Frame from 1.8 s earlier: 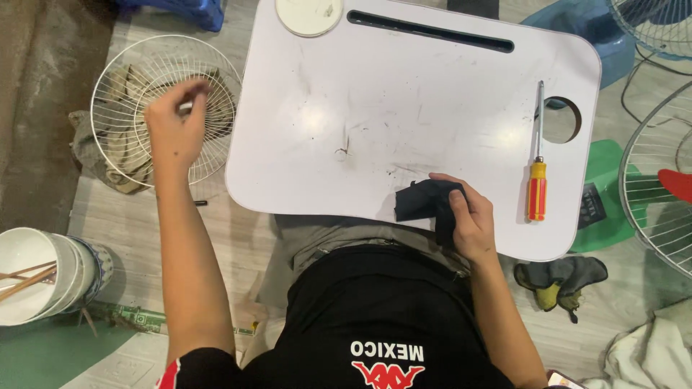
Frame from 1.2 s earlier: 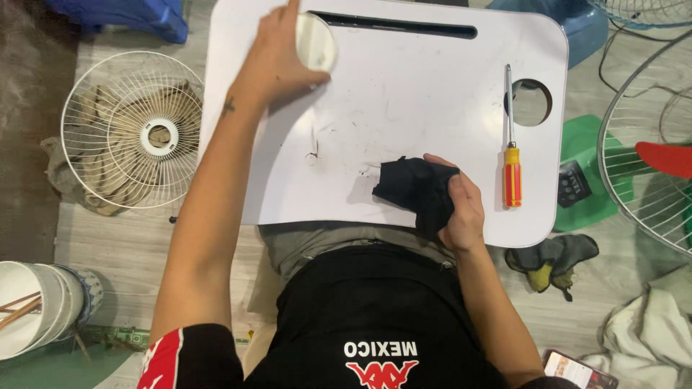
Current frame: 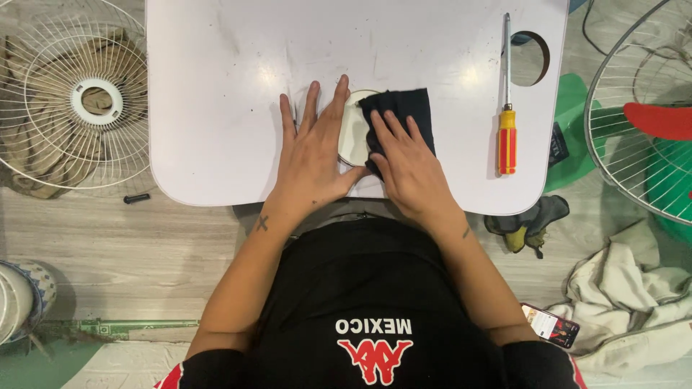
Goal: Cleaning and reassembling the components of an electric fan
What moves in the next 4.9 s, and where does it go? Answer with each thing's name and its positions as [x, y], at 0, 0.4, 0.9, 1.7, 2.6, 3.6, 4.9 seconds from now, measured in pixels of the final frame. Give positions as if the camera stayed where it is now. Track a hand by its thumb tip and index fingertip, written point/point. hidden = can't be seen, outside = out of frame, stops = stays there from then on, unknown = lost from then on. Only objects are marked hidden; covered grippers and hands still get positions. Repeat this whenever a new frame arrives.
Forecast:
round white fan cap: [363, 128] [368, 127] [364, 126] [362, 126] [362, 127] [373, 133] [253, 122]
small black cloth: [400, 124] [405, 141] [397, 125] [395, 134] [389, 131] [393, 185] [381, 134]
grey and yellow microfiber cloth: [527, 224] [527, 224] [527, 224] [531, 258] [441, 70] stops
left hand: [365, 175]/[343, 85] [371, 172]/[345, 86] [361, 169]/[361, 91] [359, 168]/[361, 105] [366, 170]/[351, 88] [399, 171]/[380, 85] [186, 132]/[199, 56]
right hand: [372, 156]/[375, 115] [385, 174]/[390, 130] [374, 174]/[382, 118] [532, 239]/[532, 229] [371, 184]/[375, 125] [389, 184]/[364, 159] [385, 167]/[387, 111]

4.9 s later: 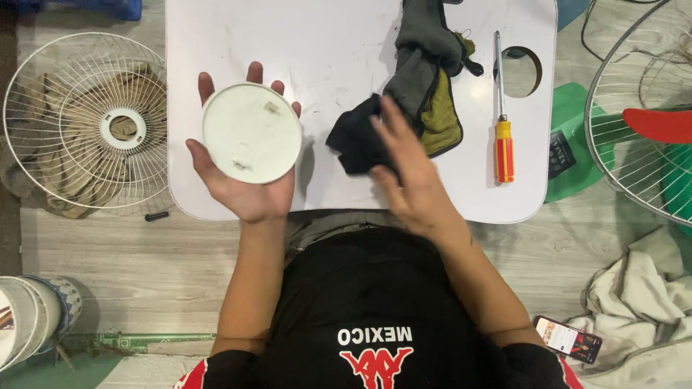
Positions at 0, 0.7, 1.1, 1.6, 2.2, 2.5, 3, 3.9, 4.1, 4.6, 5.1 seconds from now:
round white fan cap: [252, 133] [316, 144] [305, 143] [281, 137] [384, 175] [399, 143] [325, 126] [335, 96] [388, 83] [389, 96] [389, 96]
small black cloth: [362, 136] [362, 178] stops
grey and yellow microfiber cloth: [429, 78] [404, 119] [355, 133] [352, 132] [450, 175] [435, 155] [431, 164] [407, 103] [411, 106] [427, 98] [384, 94]
left hand: [192, 142]/[205, 77] [275, 143]/[301, 80] [257, 141]/[287, 87] [239, 133]/[262, 75] [416, 217]/[416, 142] [441, 178]/[432, 104] [345, 127]/[309, 59] [363, 107]/[332, 39] [418, 97]/[408, 37] [345, 106]/[335, 65] [327, 95]/[337, 69]
right hand: [373, 170]/[371, 118] [416, 142]/[412, 116] [327, 206]/[321, 174] [405, 177]/[397, 172] [492, 166]/[494, 146] [434, 164]/[424, 140] [443, 138]/[429, 118] [473, 88]/[466, 97] [484, 86]/[478, 102] [506, 85]/[495, 118] [380, 124]/[348, 115]

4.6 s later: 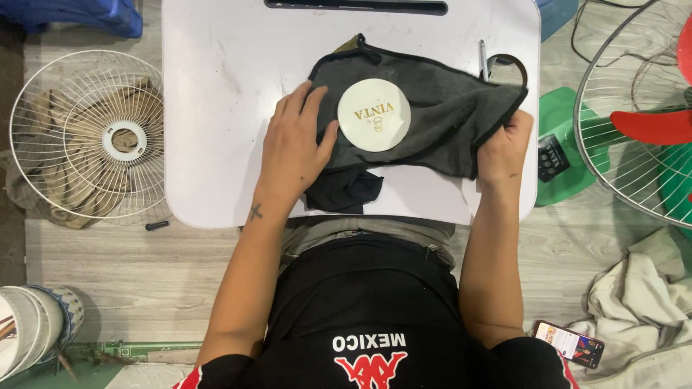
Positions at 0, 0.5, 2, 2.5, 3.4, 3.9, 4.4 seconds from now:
round white fan cap: [374, 115] [374, 115] [374, 115] [374, 115] [374, 115] [386, 94] [402, 83]
grey and yellow microfiber cloth: [411, 113] [368, 111] [369, 96] [414, 93] [414, 93] [420, 84] [434, 84]
left hand: [335, 124]/[324, 87] [318, 115]/[326, 92] [325, 116]/[333, 91] [335, 112]/[340, 97] [377, 108]/[383, 82] [363, 86]/[356, 65] [398, 85]/[392, 79]
right hand: [484, 99]/[476, 130] [368, 140]/[338, 132] [371, 101]/[367, 99] [507, 80]/[480, 64] [446, 118]/[463, 69] [426, 128]/[424, 106] [398, 130]/[402, 93]

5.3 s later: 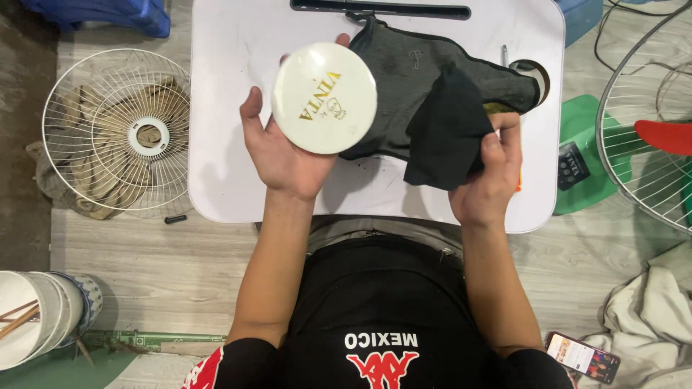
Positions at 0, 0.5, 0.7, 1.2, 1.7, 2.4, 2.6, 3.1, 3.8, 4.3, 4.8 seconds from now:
round white fan cap: [324, 98] [366, 114] [359, 136] [347, 138] [322, 123] [366, 167] stops
small black cloth: [449, 130] [378, 153] [390, 115] [391, 114] [375, 129] [455, 156] [438, 154] [394, 168] [448, 155] [415, 189] [411, 189]
left hand: [252, 92]/[293, 52] [317, 103]/[365, 56] [316, 113]/[378, 78] [303, 117]/[358, 74] [282, 110]/[322, 56] [390, 212]/[363, 130] [381, 216]/[351, 132] [370, 204]/[350, 132] [370, 211]/[360, 138] [357, 207]/[364, 142] [359, 205]/[363, 142]
right hand: [494, 132]/[492, 127] [357, 189]/[345, 155] [377, 141]/[365, 103] [368, 141]/[363, 95] [372, 154]/[358, 115] [447, 179]/[485, 123] [435, 168]/[445, 136] [378, 196]/[359, 185] [470, 163]/[463, 140] [391, 202]/[379, 192] [389, 211]/[378, 199]

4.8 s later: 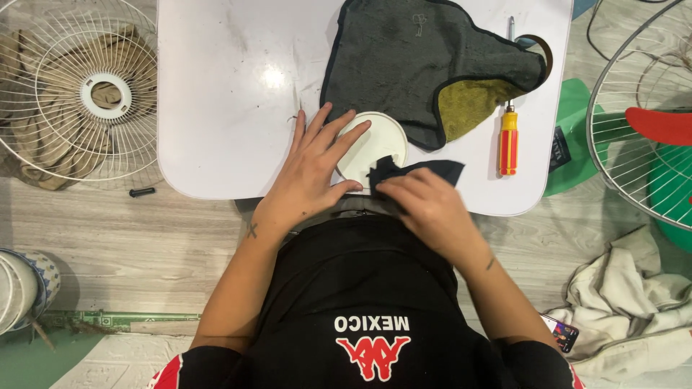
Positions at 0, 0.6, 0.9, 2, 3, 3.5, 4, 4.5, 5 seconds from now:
round white fan cap: [371, 149] [375, 148] [373, 136] [382, 162] [378, 167] [290, 159] [197, 134] hidden hidden
small black cloth: [416, 176] [427, 174] [479, 146] [410, 166] [417, 157] [448, 54] [250, 70] stops
grey and yellow microfiber cloth: [423, 69] [423, 69] [423, 69] [423, 69] [423, 69] [423, 69] [427, 60] [352, 121] [410, 83]
left hand: [358, 190]/[369, 122] [364, 131]/[371, 114] [350, 120]/[350, 93] [378, 131]/[399, 122] [371, 134]/[392, 128] [249, 115]/[259, 99] [161, 114]/[148, 78] [321, 123]/[309, 93] [433, 82]/outside
right hand: [392, 199]/[380, 186] [433, 172]/[428, 168] [507, 138]/[516, 131] [400, 159]/[411, 132] [420, 143]/[421, 126] [465, 58]/outside [392, 94]/[395, 68] [368, 145]/[376, 81] [434, 73]/[411, 33]

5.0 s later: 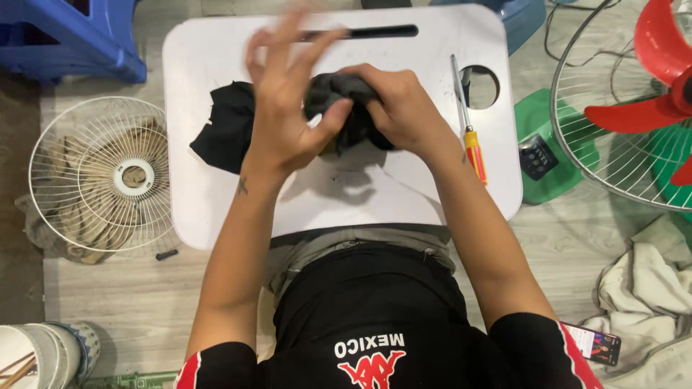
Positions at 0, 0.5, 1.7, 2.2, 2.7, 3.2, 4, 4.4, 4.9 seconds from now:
round white fan cap: hidden hidden [343, 86] [354, 98] [339, 60] [283, 52] [359, 87] [350, 84] [350, 81]
grey and yellow microfiber cloth: [344, 110] [354, 97] [349, 71] [360, 83] [369, 57] [366, 67] [355, 103] [353, 98] [348, 88]
left hand: [355, 105]/[344, 32] [338, 70]/[345, 64] [319, 68]/[325, 40] [332, 62]/[338, 62] [320, 58]/[310, 25] [252, 23]/[251, 6] [359, 53]/[368, 20] [314, 38]/[320, 16] [308, 27]/[312, 25]
right hand: [367, 102]/[340, 78] [368, 71]/[375, 62] [377, 47]/[371, 8] [374, 49]/[371, 50] [407, 36]/[400, 14] [383, 46]/[375, 35] [395, 52]/[358, 52] [370, 69]/[359, 56] [367, 67]/[358, 63]

